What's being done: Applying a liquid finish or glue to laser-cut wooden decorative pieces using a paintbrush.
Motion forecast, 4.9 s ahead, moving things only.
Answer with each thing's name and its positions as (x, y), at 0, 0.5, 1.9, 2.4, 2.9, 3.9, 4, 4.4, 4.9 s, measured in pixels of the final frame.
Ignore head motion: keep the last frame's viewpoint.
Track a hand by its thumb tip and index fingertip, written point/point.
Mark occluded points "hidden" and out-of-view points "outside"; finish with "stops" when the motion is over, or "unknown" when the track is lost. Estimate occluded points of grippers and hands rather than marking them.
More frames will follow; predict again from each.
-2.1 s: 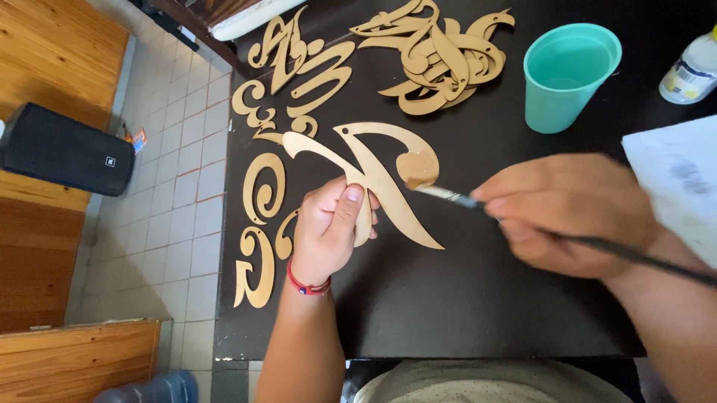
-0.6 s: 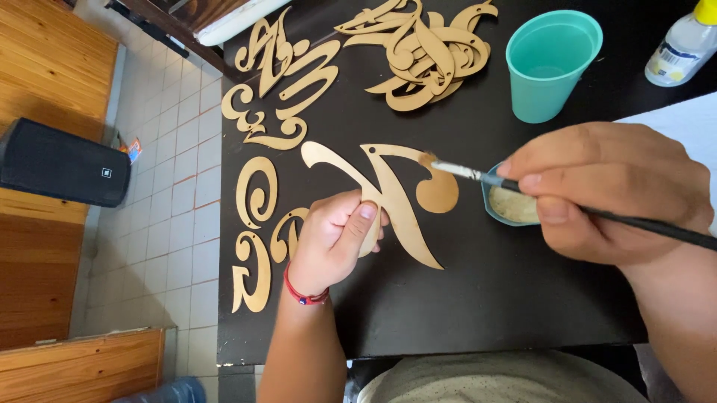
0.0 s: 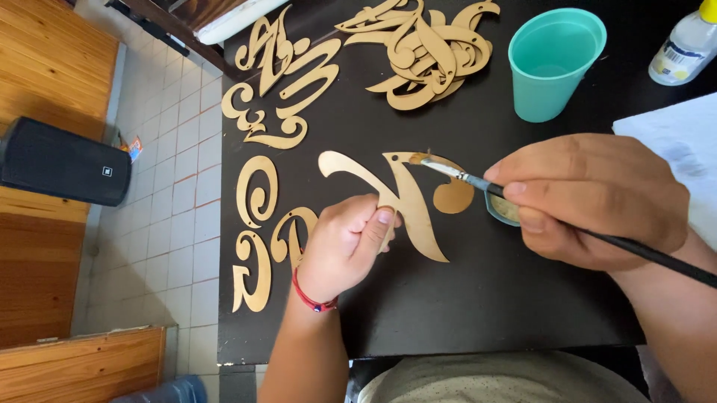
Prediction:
wooden letter K cutout: (403, 199) (412, 201) (403, 198) (379, 189) (383, 191) (371, 187) (370, 187) (372, 189) (375, 192)
black-handled paintbrush: (583, 229) (559, 248) (576, 247) (586, 250) (582, 254) (571, 248) (576, 254) (581, 238) (579, 225)
left hand: (385, 209)/(393, 232) (391, 211)/(396, 237) (384, 207)/(395, 230) (359, 201)/(373, 223) (360, 202)/(374, 225) (350, 198)/(369, 220) (349, 199)/(368, 221) (349, 200)/(369, 221) (355, 202)/(370, 227)
right hand: (525, 205)/(514, 190) (499, 231)/(491, 209) (532, 196)/(517, 201) (551, 212)/(535, 209) (530, 203)/(519, 209) (524, 226)/(510, 218) (530, 240)/(519, 231) (559, 222)/(537, 221) (557, 223)/(543, 207)

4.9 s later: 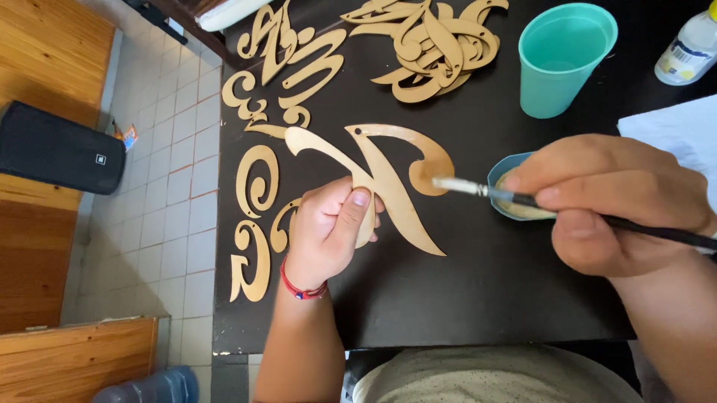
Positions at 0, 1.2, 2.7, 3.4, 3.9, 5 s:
wooden letter K cutout: (381, 180) (409, 202) (410, 223) (410, 217) (413, 218) (398, 205)
black-handled paintbrush: (588, 215) (556, 232) (564, 235) (558, 243) (572, 208) (541, 262)
left hand: (361, 189)/(374, 215) (389, 204)/(381, 240) (397, 235)/(361, 253) (396, 227)/(351, 238) (398, 228)/(354, 241) (378, 214)/(358, 246)
right hand: (567, 212)/(552, 197) (511, 207)/(502, 197) (557, 235)/(537, 216) (528, 237)/(517, 219) (589, 219)/(575, 203) (498, 251)/(484, 232)

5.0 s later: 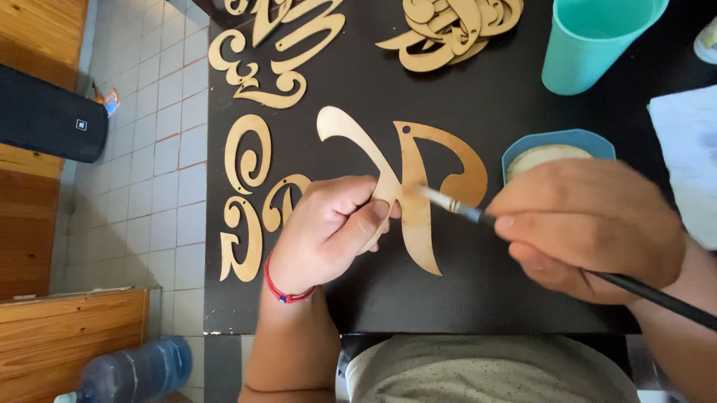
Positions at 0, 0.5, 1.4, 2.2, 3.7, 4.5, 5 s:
wooden letter K cutout: (406, 190) (407, 193) (416, 200) (411, 190) (362, 137) (369, 140) (367, 141)
black-handled paintbrush: (571, 264) (588, 259) (614, 272) (603, 246) (643, 95) (555, 200) (555, 274)
left hand: (383, 200)/(359, 235) (386, 200)/(379, 232) (395, 203)/(365, 236) (389, 195)/(364, 229) (345, 156)/(336, 203) (352, 156)/(323, 192) (348, 161)/(318, 189)
right hand: (521, 249)/(505, 227) (540, 241)/(531, 228) (545, 257)/(523, 246) (588, 258)/(562, 226) (563, 125)/(585, 129) (558, 218)/(560, 183) (498, 256)/(492, 247)

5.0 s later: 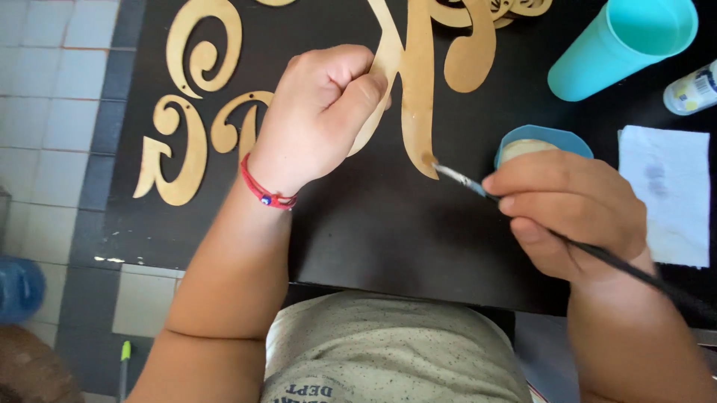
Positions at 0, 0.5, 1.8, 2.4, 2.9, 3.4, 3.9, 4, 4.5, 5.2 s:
wooden letter K cutout: (408, 58) (423, 83) (422, 82) (437, 104) (433, 95) (433, 95) (437, 98) (441, 102) (445, 109) (451, 118)
black-handled paintbrush: (571, 242) (606, 215) (592, 219) (598, 215) (602, 216) (598, 222) (597, 216) (600, 207) (604, 213) (597, 198)
left hand: (372, 77)/(330, 98) (387, 92)/(346, 109) (385, 94)/(346, 112) (402, 110)/(366, 130) (396, 105)/(361, 122) (394, 107)/(364, 127) (399, 111)/(370, 134) (401, 115)/(370, 136) (409, 120)/(375, 141) (412, 124)/(378, 146)
right hand: (519, 217)/(507, 208) (587, 209)/(558, 192) (551, 207)/(534, 210) (587, 218)/(569, 193) (580, 209)/(557, 193) (570, 216)/(552, 203) (540, 203)/(530, 207) (565, 192)/(543, 184) (566, 201)/(548, 200) (559, 189)/(542, 183)

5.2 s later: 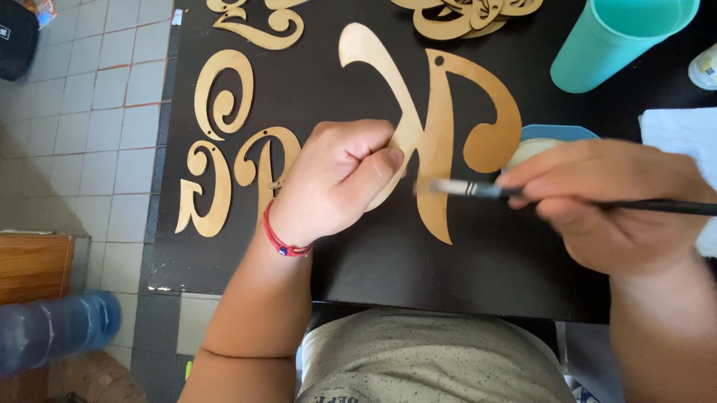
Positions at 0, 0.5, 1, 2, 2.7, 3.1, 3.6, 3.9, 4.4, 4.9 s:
wooden letter K cutout: (427, 137) (421, 130) (427, 136) (438, 152) (444, 173) (442, 170) (441, 175) (442, 176) (432, 158) (399, 126)
black-handled paintbrush: (583, 200) (589, 199) (576, 203) (610, 192) (632, 155) (635, 186) (658, 203) (684, 166) (648, 195) (621, 245)
left hand: (392, 147)/(362, 171) (387, 142)/(365, 172) (391, 146)/(366, 175) (405, 159)/(365, 180) (407, 175)/(364, 188) (404, 175)/(360, 188) (405, 176)/(363, 185) (405, 179)/(364, 188) (396, 161)/(358, 177) (364, 139)/(330, 158)
right hand: (540, 195)/(527, 189) (540, 195)/(529, 188) (529, 201)/(515, 193) (570, 180)/(558, 178) (657, 164)/(626, 145) (646, 168)/(600, 175) (606, 203)/(582, 190) (714, 183)/(659, 153) (700, 232)/(626, 193) (562, 250)/(531, 245)

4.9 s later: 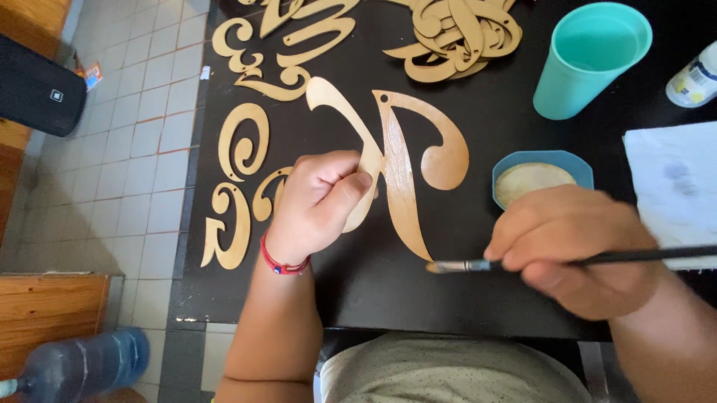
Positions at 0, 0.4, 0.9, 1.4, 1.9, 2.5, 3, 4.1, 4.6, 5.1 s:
wooden letter K cutout: (389, 163) (389, 165) (393, 165) (396, 166) (400, 167) (411, 147) (390, 106) (454, 122) (448, 114) (451, 115)
black-handled paintbrush: (583, 259) (574, 269) (569, 255) (544, 249) (570, 250) (660, 107) (614, 129) (565, 247) (534, 248) (537, 245)
left hand: (360, 176)/(330, 194) (361, 177)/(329, 194) (363, 178)/(336, 198) (368, 178)/(338, 198) (371, 178)/(345, 199) (383, 175)/(396, 175) (349, 156)/(351, 146) (398, 172)/(388, 150) stops
right hand: (530, 266)/(509, 263) (505, 268)/(495, 263) (502, 255)/(491, 249) (490, 250)/(480, 234) (545, 253)/(521, 241) (637, 103)/(640, 97) (572, 158)/(560, 155) (517, 211)/(540, 220) (485, 216)/(501, 216) (488, 210)/(501, 210)

